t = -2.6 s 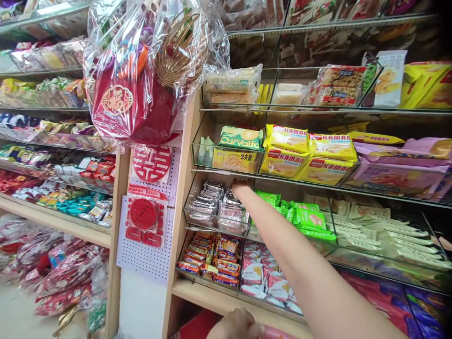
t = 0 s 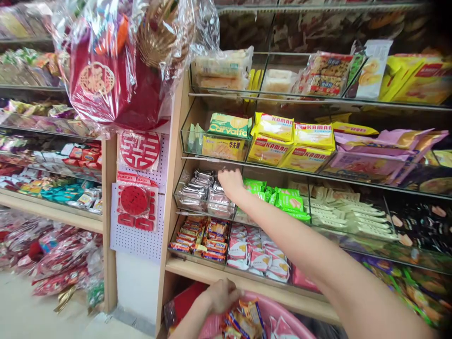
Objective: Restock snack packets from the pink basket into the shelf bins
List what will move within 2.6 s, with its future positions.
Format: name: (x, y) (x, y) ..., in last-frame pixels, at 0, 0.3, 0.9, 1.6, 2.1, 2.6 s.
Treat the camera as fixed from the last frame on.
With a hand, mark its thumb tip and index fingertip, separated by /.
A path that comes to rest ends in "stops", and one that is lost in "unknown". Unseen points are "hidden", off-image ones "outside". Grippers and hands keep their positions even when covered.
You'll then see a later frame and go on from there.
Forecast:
pink plastic basket: (251, 323) outside outside outside outside outside
left hand: (244, 291)/(235, 303) (247, 293)/(236, 307) (250, 295)/(237, 307) (254, 296)/(237, 306) stops
right hand: (224, 176)/(222, 178) (230, 189)/(225, 188) outside/(273, 323) outside outside outside

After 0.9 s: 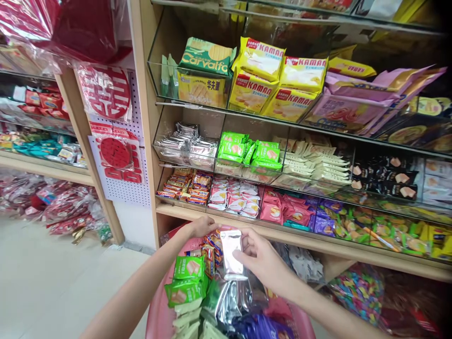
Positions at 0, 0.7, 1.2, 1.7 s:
silver foil snack packet: (232, 252) (223, 272) (224, 276) (227, 281)
right hand: (235, 252)/(232, 237) (224, 266)/(219, 248) (227, 269)/(220, 269) (227, 275)/(222, 276)

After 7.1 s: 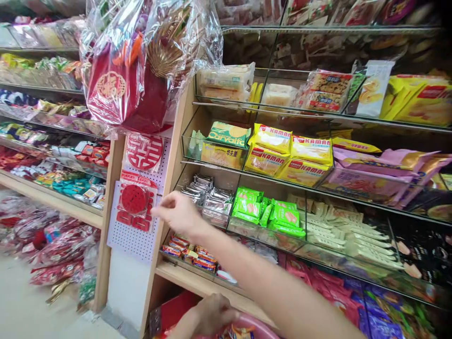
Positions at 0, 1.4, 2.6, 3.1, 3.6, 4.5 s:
pink plastic basket: (237, 331) hidden outside outside outside outside
right hand: (148, 211)/(157, 207) (205, 181)/(203, 181) outside outside outside outside

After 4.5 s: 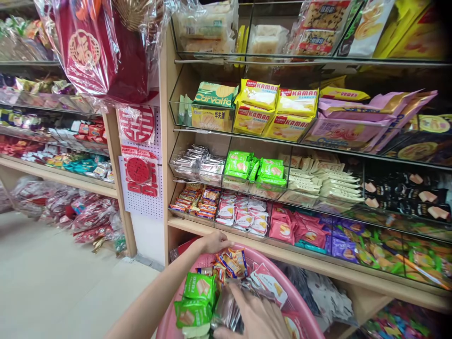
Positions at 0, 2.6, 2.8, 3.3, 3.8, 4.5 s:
pink plastic basket: (237, 301) (233, 288) (236, 308) (236, 280) (231, 258) (229, 249)
left hand: (236, 243)/(224, 250) (235, 242)/(223, 249) (234, 242)/(222, 249) (233, 243)/(224, 252) (233, 242)/(224, 250) (227, 241)/(224, 248)
right hand: (224, 330)/(229, 280) (293, 255)/(287, 264) (288, 229)/(286, 244) (206, 153)/(214, 157) (200, 151)/(202, 142) (197, 149)/(202, 144)

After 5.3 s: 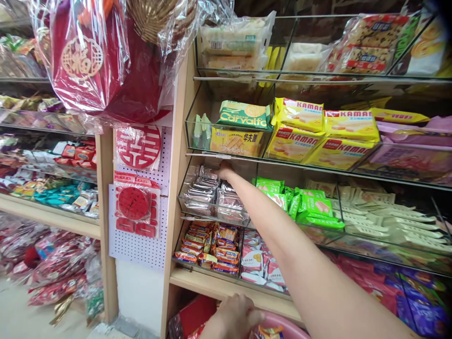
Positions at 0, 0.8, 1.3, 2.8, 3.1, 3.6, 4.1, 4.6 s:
pink plastic basket: (268, 330) (269, 334) (268, 336) outside outside outside outside outside
left hand: (262, 315)/(256, 323) (264, 314)/(255, 322) (266, 314)/(254, 324) (278, 320)/(265, 331) (277, 319)/(261, 330) (277, 319)/(258, 328) stops
right hand: (210, 173)/(218, 166) (212, 173)/(223, 165) (212, 173)/(222, 165) outside outside outside outside outside

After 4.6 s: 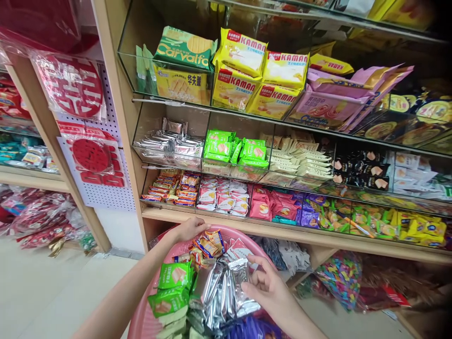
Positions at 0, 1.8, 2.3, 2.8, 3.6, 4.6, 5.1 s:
pink plastic basket: (214, 294) (214, 259) (212, 262) (209, 256) (209, 234) hidden (205, 240)
left hand: (213, 226)/(201, 233) (211, 225)/(199, 232) (210, 225)/(198, 232) (210, 225)/(199, 234) (204, 226)/(199, 235) unknown

